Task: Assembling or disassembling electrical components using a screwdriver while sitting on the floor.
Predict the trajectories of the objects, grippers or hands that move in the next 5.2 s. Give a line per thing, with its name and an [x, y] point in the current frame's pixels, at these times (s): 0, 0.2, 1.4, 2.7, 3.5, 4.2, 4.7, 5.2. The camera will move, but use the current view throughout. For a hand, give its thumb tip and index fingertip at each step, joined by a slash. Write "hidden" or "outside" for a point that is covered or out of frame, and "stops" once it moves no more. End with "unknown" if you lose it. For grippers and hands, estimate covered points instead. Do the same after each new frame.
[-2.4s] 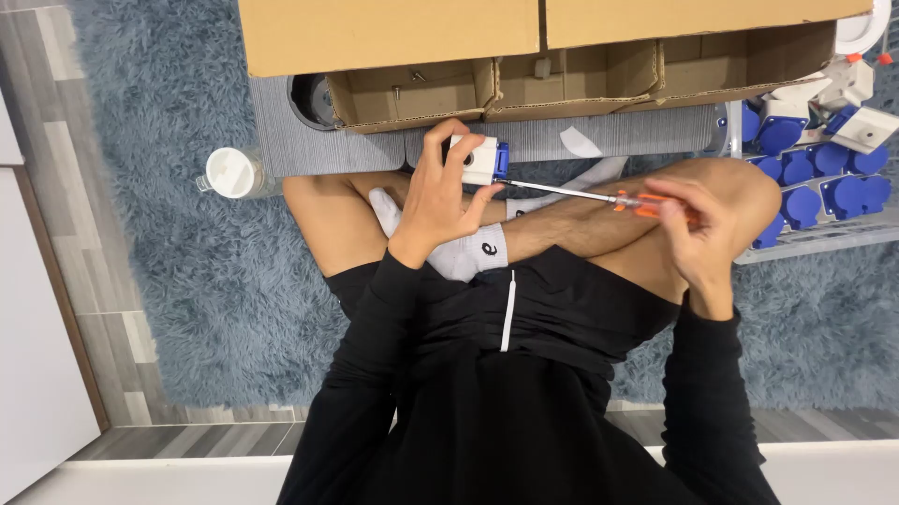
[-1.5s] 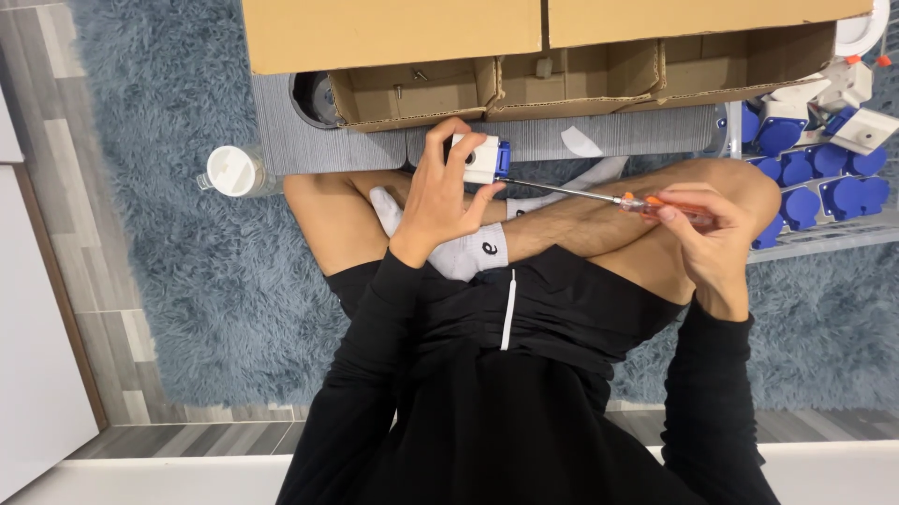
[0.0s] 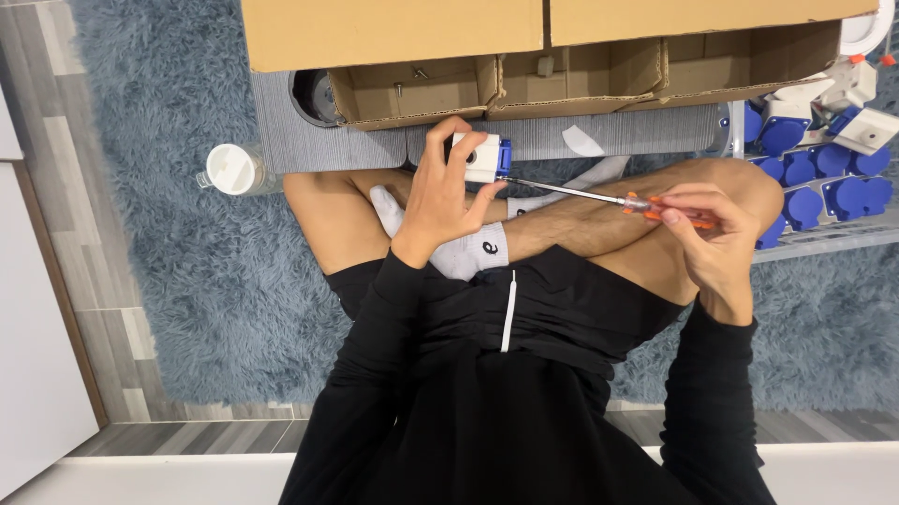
orange-handled screwdriver: [615, 201] [615, 199] [615, 194] [628, 189] [617, 183] [619, 188] [647, 185] [646, 179]
white industrial socket with blue cap: [482, 159] [482, 158] [482, 153] [504, 149] [487, 142] [485, 129] [485, 129] [493, 145]
left hand: [503, 177]/[482, 138] [503, 178]/[482, 137] [506, 177]/[474, 153] [516, 170]/[505, 149] [507, 161]/[494, 149] [488, 154]/[479, 144] [472, 141]/[466, 126] [499, 166]/[488, 118]
right hand: [666, 209]/[666, 205] [655, 223]/[667, 204] [656, 219]/[666, 210] [657, 208]/[676, 191] [657, 203]/[675, 197] [670, 206]/[684, 198] [722, 189]/[716, 184] [733, 183]/[726, 179]

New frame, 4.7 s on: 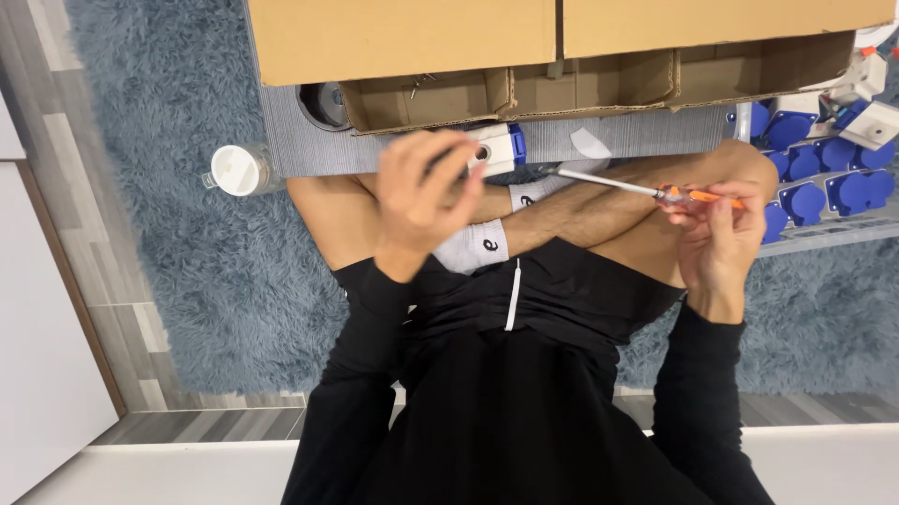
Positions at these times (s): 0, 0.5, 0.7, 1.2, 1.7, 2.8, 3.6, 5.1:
orange-handled screwdriver: [649, 191] [648, 185] [645, 187] [637, 191] [634, 188] [627, 187] [623, 185] [630, 187]
left hand: [480, 159]/[474, 146] [504, 176]/[494, 133] [488, 174]/[501, 158] [518, 181]/[503, 152] stops
right hand: [722, 198]/[717, 191] [733, 193]/[727, 187] [730, 193]/[725, 190] [706, 194]/[706, 191] [703, 190]/[702, 187] [667, 212]/[688, 192] [660, 209]/[670, 176] [661, 203]/[682, 178]

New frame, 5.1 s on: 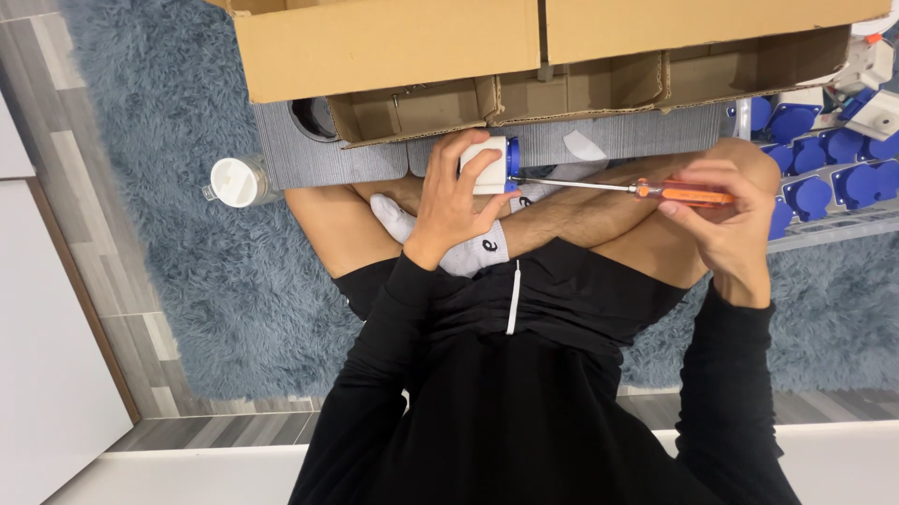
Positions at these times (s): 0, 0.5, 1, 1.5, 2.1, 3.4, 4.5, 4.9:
orange-handled screwdriver: [627, 188] [628, 189] [628, 192] [626, 189] [625, 188] [633, 197] [646, 181] [642, 189]
left hand: [518, 188]/[496, 154] [518, 188]/[495, 154] [519, 187]/[496, 153] [519, 187]/[496, 153] [520, 187]/[495, 152] [518, 189]/[523, 179] [508, 191]/[486, 137] [493, 185]/[483, 163]
right hand: [658, 203]/[680, 177] [672, 197]/[685, 185] [677, 183]/[674, 184] [691, 188]/[665, 179] [659, 215]/[676, 177] [681, 217]/[695, 206] [722, 198]/[714, 187] [723, 199]/[715, 189]

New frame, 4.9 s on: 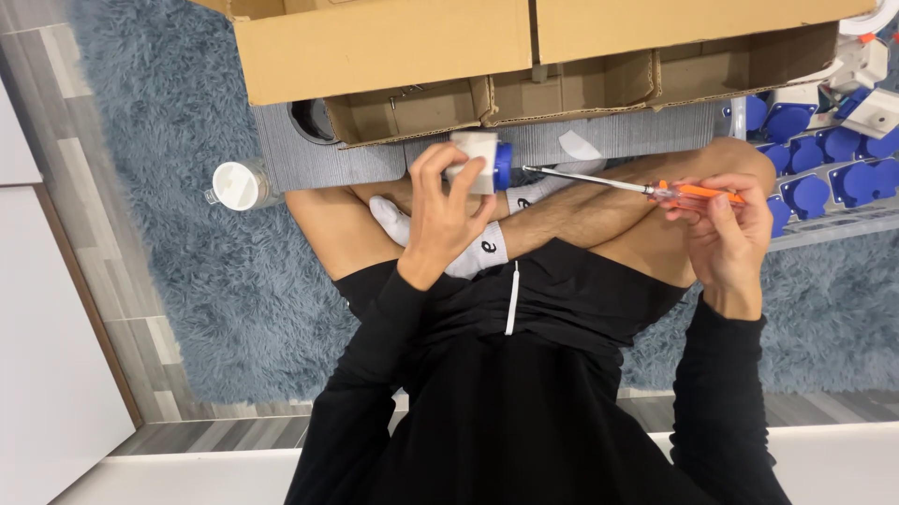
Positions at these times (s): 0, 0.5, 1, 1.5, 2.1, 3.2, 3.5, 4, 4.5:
orange-handled screwdriver: [636, 188] [627, 190] [626, 189] [620, 194] [619, 195] [620, 194] [622, 188] stops
left hand: [489, 186]/[478, 163] [513, 184]/[492, 176] [508, 179]/[511, 163] [502, 179]/[520, 161] stops
right hand: [717, 197]/[708, 187] [708, 194]/[702, 187] [706, 191]/[702, 183] [678, 192]/[676, 185] [679, 184]/[668, 190] [688, 175]/[664, 189] [670, 203]/[684, 186] stops

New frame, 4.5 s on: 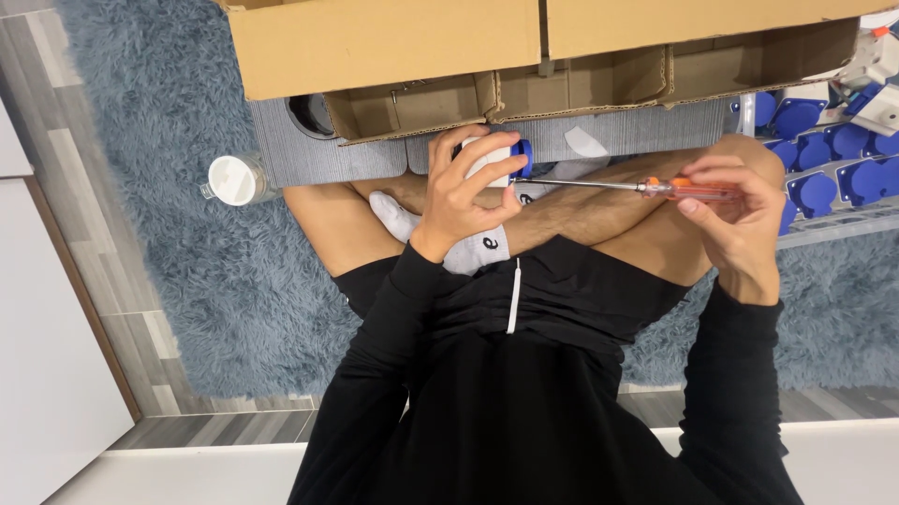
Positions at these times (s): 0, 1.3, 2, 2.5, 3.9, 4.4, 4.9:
orange-handled screwdriver: [629, 187] [645, 188] [669, 176] [643, 194] [617, 193] stops
left hand: [506, 177]/[524, 161] [510, 178]/[513, 172] [518, 183]/[488, 151] [509, 175]/[497, 155] [505, 185]/[519, 168] stops
right hand: [677, 202]/[693, 179] [703, 208]/[716, 201] [744, 202]/[742, 188] [727, 199]/[717, 192] [678, 191]/[668, 188] [681, 186]/[663, 170] [665, 204]/[681, 185]

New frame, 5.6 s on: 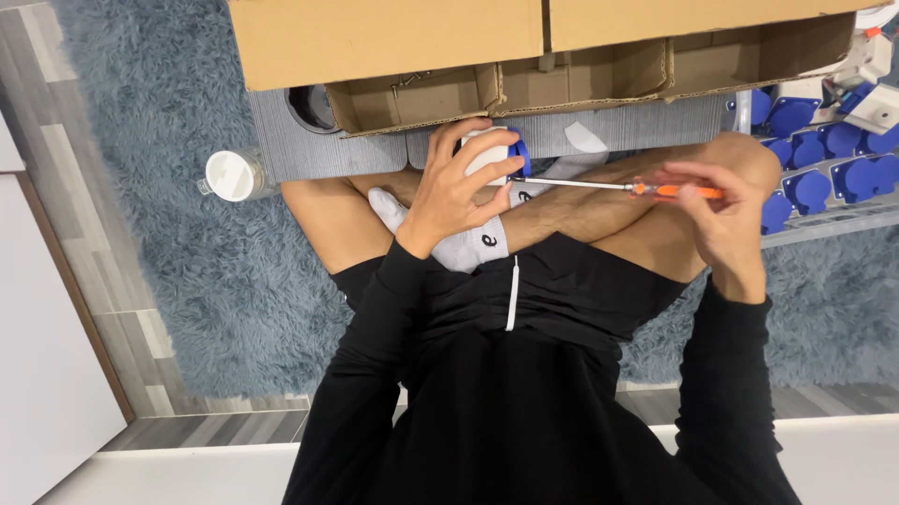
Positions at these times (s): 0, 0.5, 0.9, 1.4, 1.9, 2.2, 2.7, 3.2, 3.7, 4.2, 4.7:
orange-handled screwdriver: [620, 187] [623, 184] [623, 187] [624, 189] [625, 187] [626, 184] [631, 187] [655, 154] [637, 132] [631, 124] [639, 122]
left hand: [509, 177]/[521, 163] [508, 176]/[521, 162] [508, 177]/[521, 164] [508, 179]/[521, 165] [506, 177]/[520, 164] [509, 175]/[520, 168] [515, 170]/[523, 157] [496, 166]/[496, 160] [439, 124]/[419, 123] [505, 180]/[501, 156] [500, 183]/[502, 155]
right hand: [677, 184]/[668, 167] [672, 202]/[683, 179] [674, 190]/[679, 181] [677, 182]/[676, 181] [679, 177]/[672, 174] [672, 197]/[682, 175] [687, 195]/[687, 181] [713, 163]/[714, 153] [673, 142]/[684, 133] [669, 135]/[675, 132] [504, 180]/[512, 139]

